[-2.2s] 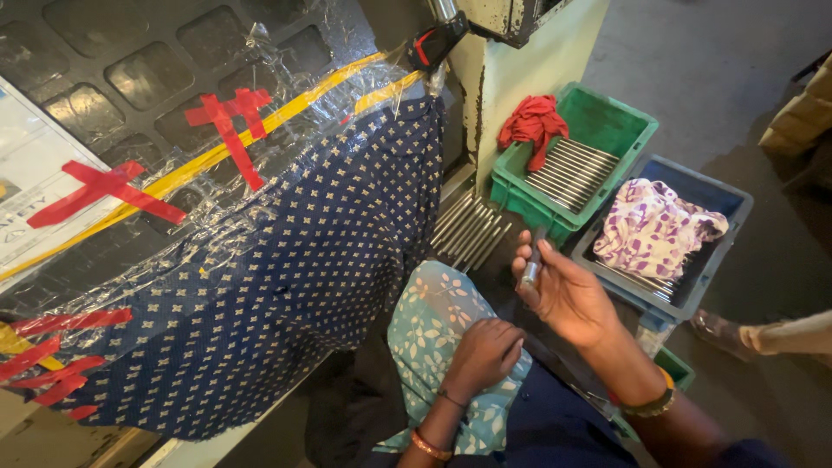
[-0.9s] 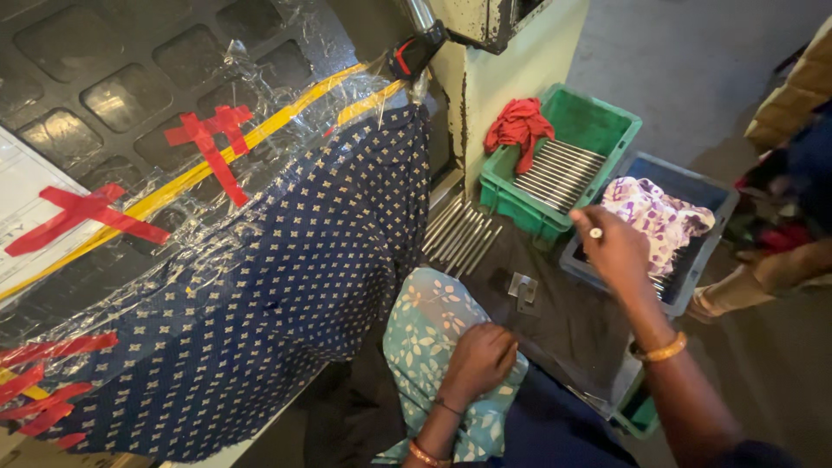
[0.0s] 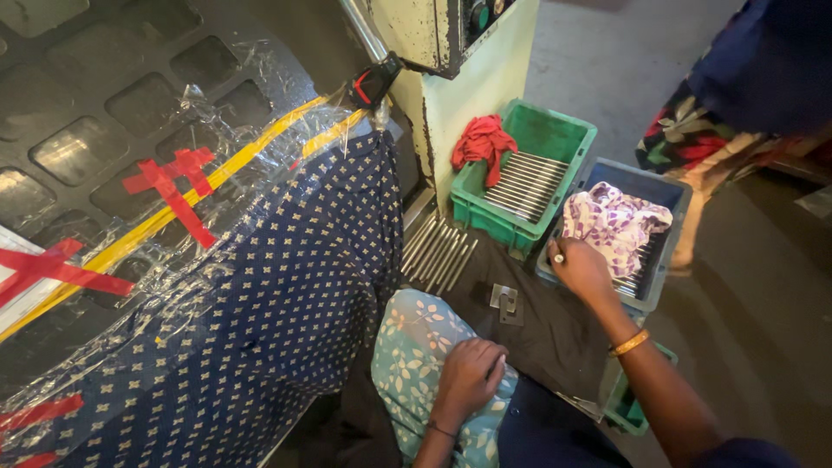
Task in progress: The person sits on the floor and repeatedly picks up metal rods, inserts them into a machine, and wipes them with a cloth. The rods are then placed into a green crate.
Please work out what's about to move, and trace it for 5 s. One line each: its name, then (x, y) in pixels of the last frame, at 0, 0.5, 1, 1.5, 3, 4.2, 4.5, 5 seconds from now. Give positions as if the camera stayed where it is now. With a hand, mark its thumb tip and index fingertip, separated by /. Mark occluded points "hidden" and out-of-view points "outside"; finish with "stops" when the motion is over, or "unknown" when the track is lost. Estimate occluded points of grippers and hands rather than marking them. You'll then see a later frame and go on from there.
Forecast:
left hand: (502, 359)/(502, 355) (502, 358)/(501, 354) (503, 359)/(502, 352) (503, 360)/(503, 352) (392, 49)/(389, 69) (389, 53)/(387, 68) stops

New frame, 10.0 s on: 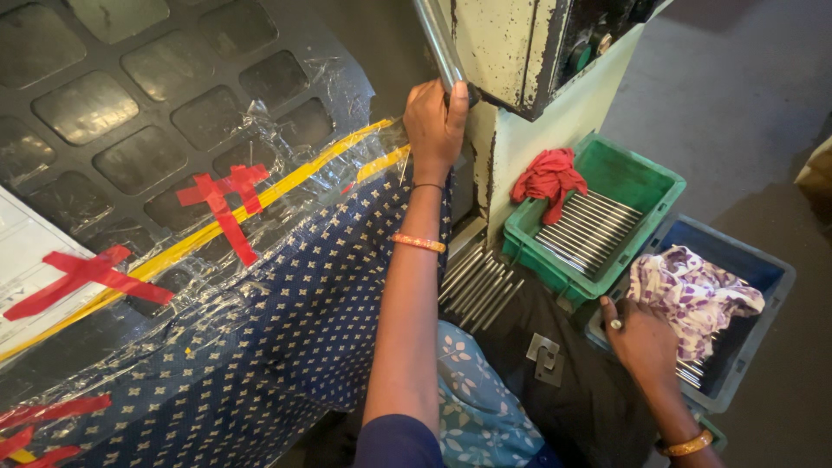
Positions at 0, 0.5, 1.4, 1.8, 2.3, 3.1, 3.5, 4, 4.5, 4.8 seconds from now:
steel rod: (615, 324) (615, 324) (614, 323) (614, 323) (614, 321) (617, 319) (621, 316) (619, 314) (627, 309) (637, 314)
sliding machine door with taped cloth: (244, 256) (245, 255) (245, 254) (247, 255) (248, 257) (254, 264) (260, 261) (262, 259) (260, 262) (214, 285)
left hand: (462, 85)/(457, 90) (463, 84)/(458, 88) (463, 84)/(459, 87) (468, 83)/(461, 89) (467, 85)/(462, 87) (464, 91)/(459, 97) (464, 89)/(458, 93) (464, 89)/(461, 92) (468, 92)/(463, 104) (437, 127)/(437, 130)
right hand: (604, 301)/(624, 312) (605, 301)/(623, 312) (603, 302)/(624, 311) (604, 301)/(622, 311) (602, 300)/(620, 309) (602, 298)/(619, 307) (603, 297)/(619, 304) (601, 294)/(619, 304) (610, 292)/(624, 303) (620, 294)/(629, 305)

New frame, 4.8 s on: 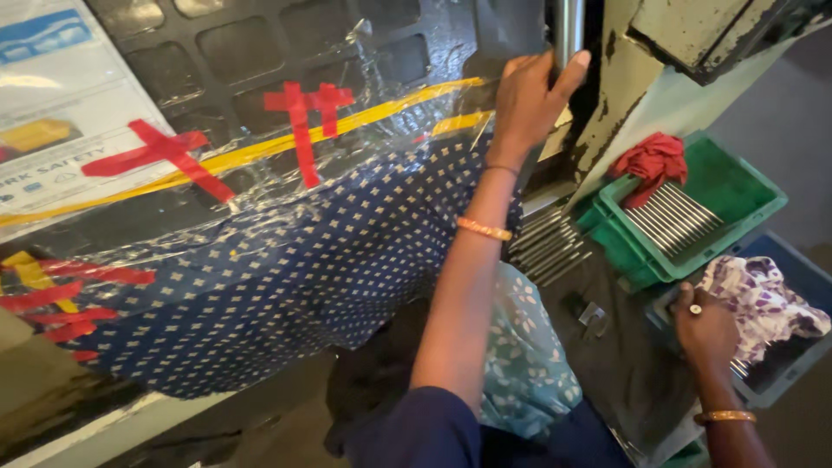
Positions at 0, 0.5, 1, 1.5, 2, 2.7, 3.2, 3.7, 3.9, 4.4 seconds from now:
steel rod: (695, 309) (704, 318) (596, 227) (340, 118) (303, 90) (306, 93) (292, 104) (274, 94) (264, 95) (260, 97)
steel rod: hidden hidden (276, 93) (276, 93) (276, 93) (281, 87) (291, 74) (272, 68) (258, 68) (250, 70)
sliding machine door with taped cloth: (309, 177) (91, 253) outside outside outside outside outside outside outside outside
left hand: (584, 60)/(571, 67) (381, 133)/(388, 137) (244, 238)/(236, 191) (222, 237)/(208, 192) (219, 225)/(214, 194) (212, 224)/(213, 191) (213, 224)/(213, 192) (209, 218)/(208, 193) (203, 211)/(206, 193) (208, 216)/(205, 191)
right hand: (685, 285)/(687, 299) (701, 294)/(698, 305) (583, 219)/(563, 232) (326, 128)/(314, 142) (276, 92)/(271, 107) (287, 89)/(273, 102) (308, 89)/(292, 86) (287, 75)/(269, 78) (269, 76)/(261, 86) (264, 77)/(249, 81)

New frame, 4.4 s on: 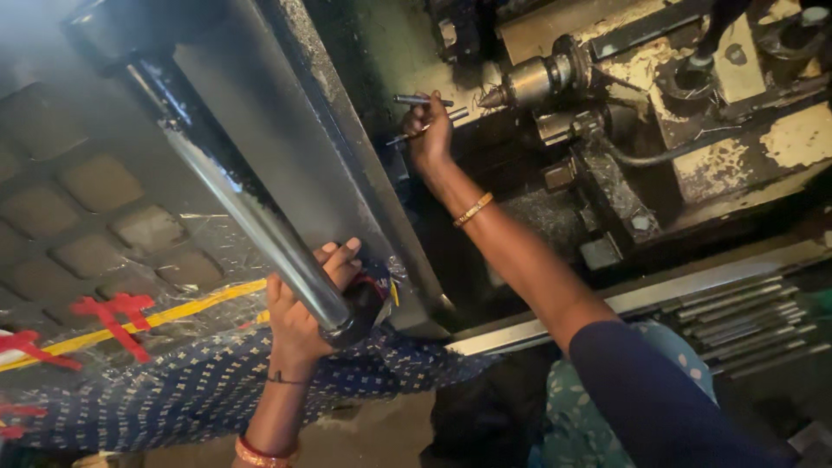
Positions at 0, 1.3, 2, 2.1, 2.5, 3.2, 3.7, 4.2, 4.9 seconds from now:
steel rod: (428, 127) (471, 186) (471, 186) (471, 186) (471, 186) (471, 186) hidden hidden hidden
steel rod: (422, 100) outside outside outside outside outside outside outside outside
sliding machine door with taped cloth: (139, 355) (220, 259) (214, 258) (203, 275) (176, 292) (182, 303) (254, 283) (374, 250) (449, 224)
left hand: (356, 287)/(357, 263) (388, 316)/(377, 267) (383, 314)/(367, 270) (385, 313)/(362, 267) (383, 318)/(356, 264) (373, 233)/(366, 265) (509, 186)/(500, 205) outside/(808, 102) outside
right hand: (437, 93)/(422, 98) outside outside outside outside outside outside outside outside

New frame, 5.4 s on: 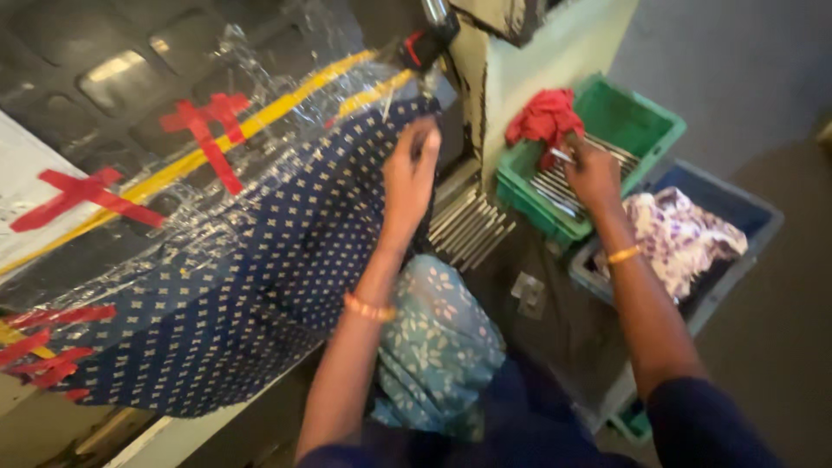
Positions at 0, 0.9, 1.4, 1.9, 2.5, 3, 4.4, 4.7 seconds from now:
steel rod: (563, 156) (568, 316) (560, 304) (557, 302) (559, 301) (562, 301) (567, 297) (544, 272)
left hand: (434, 140)/(429, 122) (524, 277)/(519, 268) (540, 296)/(525, 279) (540, 304)/(543, 280) (546, 312)/(536, 280) (543, 315)/(531, 283) (502, 247)/(516, 253) (505, 248)/(515, 257)
right hand: (567, 157)/(566, 141) (564, 322)/(566, 316) (557, 310)/(562, 302) (556, 310)/(561, 303) (558, 308)/(560, 300) (559, 307)/(562, 300) (575, 312)/(587, 315) (554, 292)/(543, 294)

